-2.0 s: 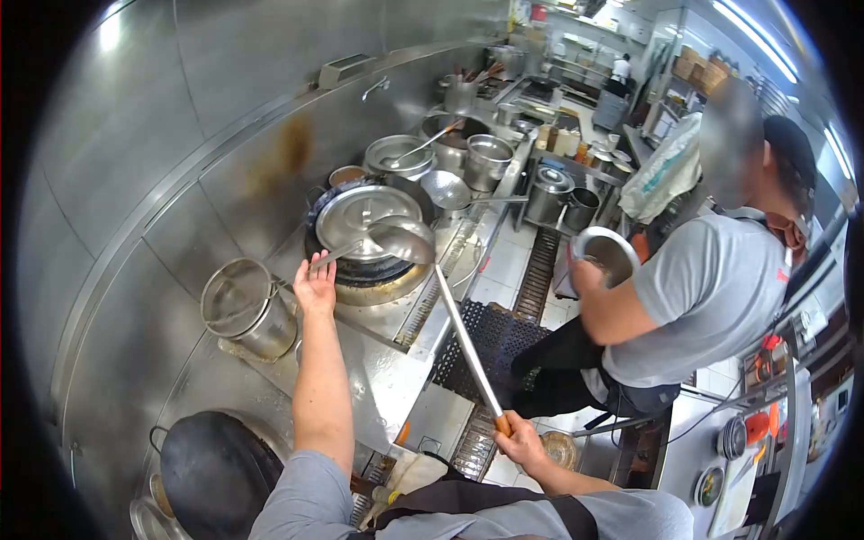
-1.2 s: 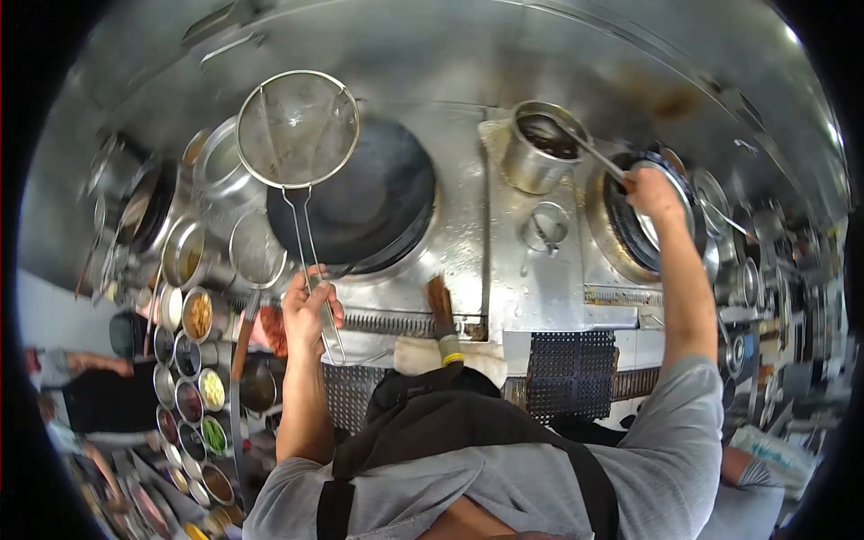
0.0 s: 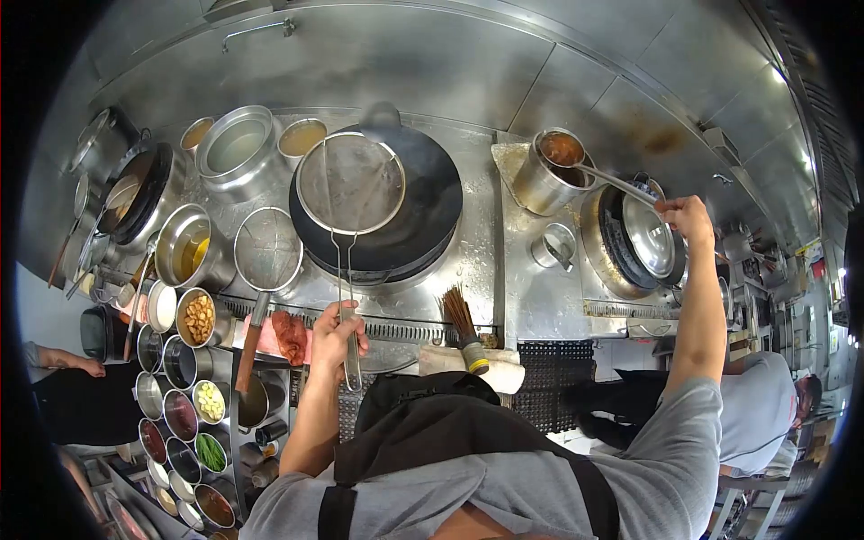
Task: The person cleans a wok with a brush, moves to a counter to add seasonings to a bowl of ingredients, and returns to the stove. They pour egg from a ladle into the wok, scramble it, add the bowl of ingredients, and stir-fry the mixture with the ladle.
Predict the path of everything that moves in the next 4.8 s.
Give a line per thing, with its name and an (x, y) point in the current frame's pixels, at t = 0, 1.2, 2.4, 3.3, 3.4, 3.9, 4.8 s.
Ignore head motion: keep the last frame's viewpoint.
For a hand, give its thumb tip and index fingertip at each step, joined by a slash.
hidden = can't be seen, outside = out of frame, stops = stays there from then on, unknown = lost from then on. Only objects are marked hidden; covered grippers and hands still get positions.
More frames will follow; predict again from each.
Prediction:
wire-handled mesh strainer: (351, 184) (358, 123) (570, 157) stops
long steel ladle with wooden grip: (614, 182) (516, 243) (479, 312) (484, 319) stops
dark red cloth: (289, 336) (289, 336) (289, 336) (275, 327) (273, 329) (303, 388) (348, 274)
left hand: (357, 317)/(356, 305) (349, 280)/(352, 267) (288, 330)/(280, 327) (277, 328)/(272, 311) (277, 326)/(278, 308) (311, 387)/(306, 379) (351, 259)/(355, 261)
right hand: (667, 218)/(665, 209) (526, 324)/(531, 316) (489, 389)/(493, 388) (472, 453)/(479, 450) (462, 436)/(468, 432) (433, 371)/(440, 364) (499, 453)/(500, 453)

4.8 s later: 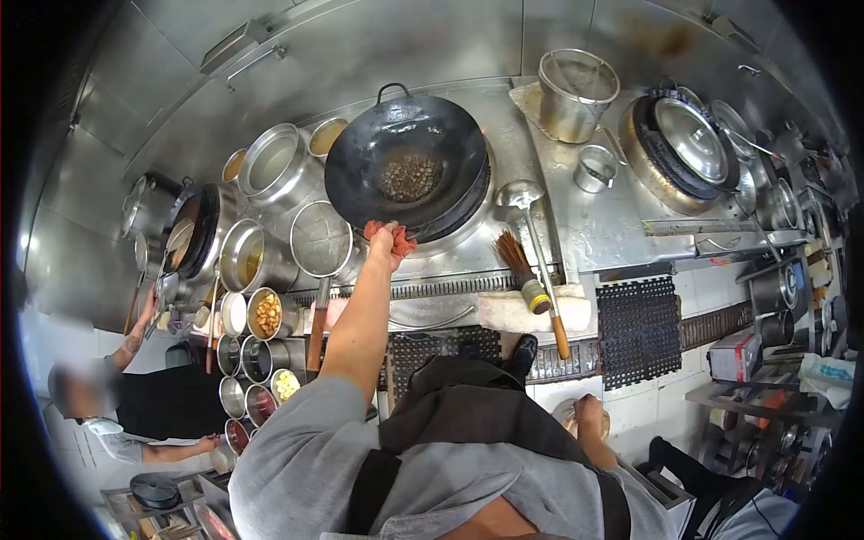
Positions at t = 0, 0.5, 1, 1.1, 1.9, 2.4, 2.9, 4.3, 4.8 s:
black wok: (405, 162) (409, 186) (425, 170) (420, 166) (380, 185) (390, 194) (390, 193) (416, 170) (407, 163)
dark red cloth: (391, 238) (378, 261) (384, 242) (381, 238) (331, 246) (339, 255) (340, 256) (370, 247) (379, 236)
left hand: (391, 223)/(396, 225) (379, 243)/(387, 240) (396, 241)/(392, 233) (394, 239)/(389, 231) (339, 232)/(343, 231) (343, 235)/(349, 237) (343, 234)/(352, 238) (379, 241)/(378, 239) (391, 232)/(389, 235)
right hand: (580, 401)/(581, 402) (562, 391)/(563, 391) (571, 387)/(573, 384) (573, 393)/(575, 391) (560, 392)/(561, 392) (560, 397)/(561, 396) (558, 395)/(558, 394) (564, 396)/(565, 394) (567, 401)/(569, 400)

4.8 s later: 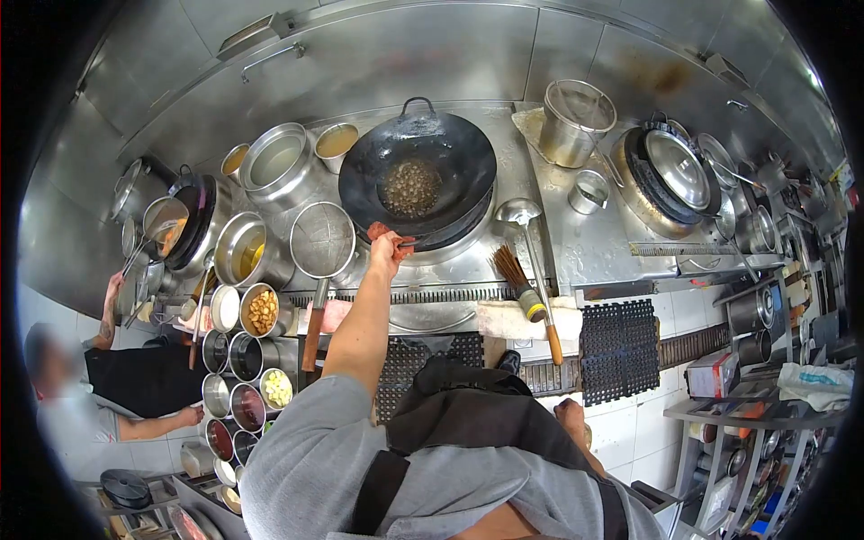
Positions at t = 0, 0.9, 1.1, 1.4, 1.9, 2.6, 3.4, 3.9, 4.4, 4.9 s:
long steel ladle with wooden grip: (537, 270) (537, 270) (537, 270) (537, 270) (537, 270) (537, 270) (537, 270) (541, 258) (370, 191) (267, 233)
black wok: (417, 173) (417, 170) (417, 173) (418, 183) (447, 174) (550, 60) (463, 164) (406, 175) (391, 179) (391, 179)
dark red cloth: (387, 239) (392, 239) (388, 237) (396, 252) (410, 241) (543, 46) (414, 214) (377, 236) (347, 299) (342, 304)
left hand: (399, 236)/(398, 239) (403, 236)/(407, 237) (403, 236)/(403, 234) (406, 248)/(396, 238) (418, 230)/(396, 211) (545, 42)/(542, 39) (416, 203)/(406, 193) (391, 236)/(391, 233) (354, 304)/(337, 293) (354, 315)/(335, 299)
right hand: (559, 407)/(560, 406) (559, 399)/(560, 399) (565, 400)/(564, 400) (581, 387)/(580, 389) (627, 373)/(625, 375) (636, 390)/(633, 392) (619, 343)/(621, 344) (554, 329)/(560, 313) (417, 267)/(410, 243) (283, 234)/(274, 223)

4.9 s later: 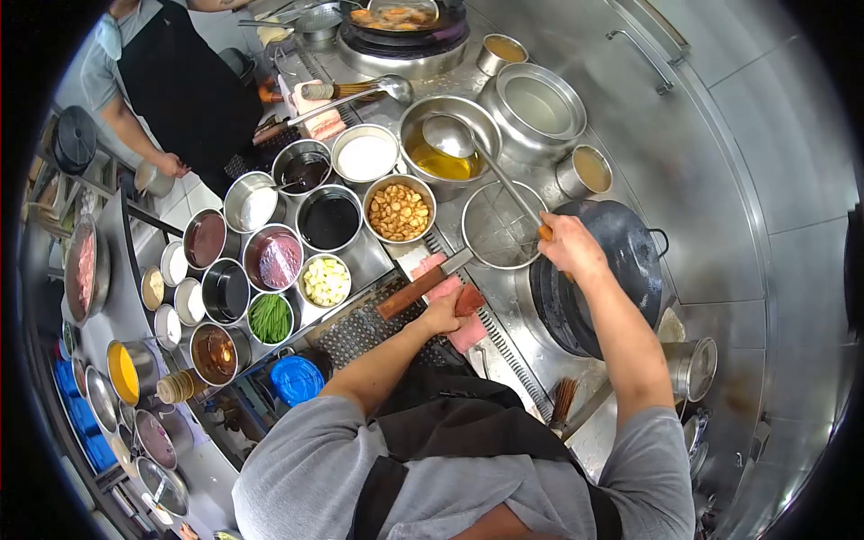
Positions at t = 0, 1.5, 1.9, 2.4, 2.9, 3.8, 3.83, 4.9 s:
long steel ladle with wooden grip: (502, 178) (635, 352) (570, 369) (148, 366) (141, 367) (132, 376) (130, 377) (181, 433)
left hand: (467, 320)/(466, 286) (381, 393)/(373, 378) (292, 405)/(286, 397) (216, 460)/(207, 460) (214, 461)/(204, 460) (214, 458)/(203, 457) stops
right hand: (546, 240)/(545, 213) (593, 434)/(614, 420) (537, 474)/(545, 449) (200, 446)/(172, 423) (149, 421)/(140, 397) (139, 442)/(136, 420) (137, 444)/(134, 423) (247, 521)/(224, 479)

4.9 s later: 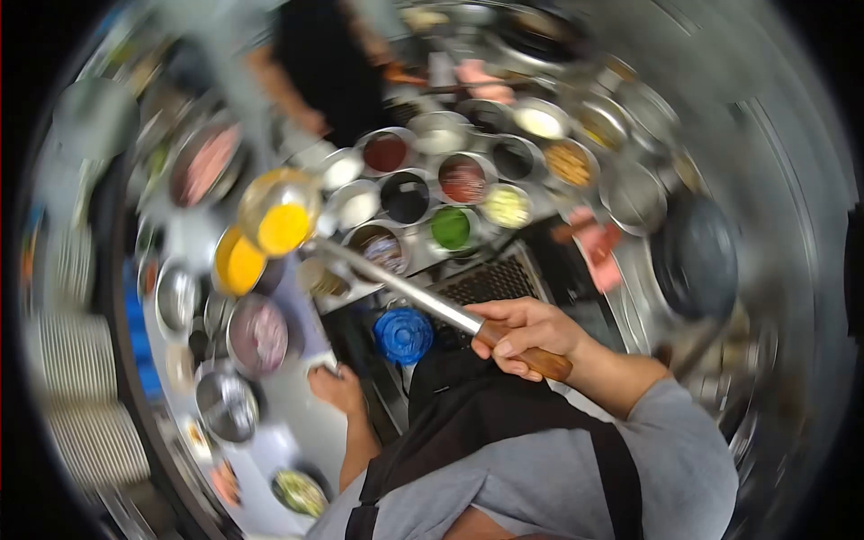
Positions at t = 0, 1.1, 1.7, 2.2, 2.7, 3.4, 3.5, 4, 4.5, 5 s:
long steel ladle with wooden grip: (385, 277) (721, 308) (703, 299) (717, 301) (712, 308) (711, 306) (711, 305) (715, 301) (711, 310) (717, 333)
left hand: (338, 368)/(324, 367) (501, 310)/(492, 302) (508, 281)/(500, 278) (525, 299)/(521, 295) (599, 376)/(602, 372) (554, 336)/(551, 332) (514, 302)/(502, 299) (506, 327)/(507, 325) (542, 308)/(538, 307) (686, 294)/(682, 289)
right hand: (506, 351)/(464, 313) (701, 352)/(712, 339) (688, 344)/(698, 332) (694, 342)/(704, 331) (696, 357)/(709, 342) (695, 349)/(707, 337) (701, 345)/(703, 334) (694, 348)/(705, 330) (695, 356)/(697, 345) (703, 398)/(714, 378)

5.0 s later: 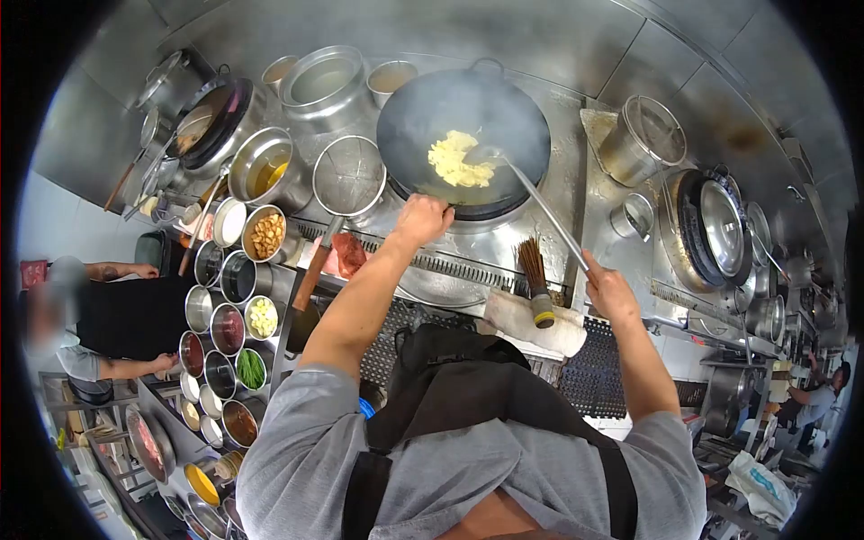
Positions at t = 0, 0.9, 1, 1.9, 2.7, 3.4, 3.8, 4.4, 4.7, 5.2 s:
long steel ladle with wooden grip: (540, 202) (531, 209) (529, 194) (506, 155) (523, 157) (511, 211) (503, 202) (494, 219) (516, 191) (513, 177)
steel bowl of chopped vegetables: hidden hidden hidden hidden hidden outside outside outside (279, 431) (345, 185)
left hand: (451, 214)/(444, 213) (476, 218)/(459, 225) (474, 224)/(458, 228) (471, 212)/(457, 215) (433, 287)/(430, 280) (324, 426)/(326, 424) outside outside (291, 454)/(285, 452) (322, 216)/(317, 209)
right hand: (593, 286)/(587, 252) (597, 279)/(588, 251) (581, 271)/(574, 244) (528, 213)/(532, 193) (554, 223)/(552, 199) (537, 253)/(537, 230) (522, 242)/(518, 222) (518, 267)/(518, 238) (543, 250)/(542, 237) (548, 251)/(551, 223)

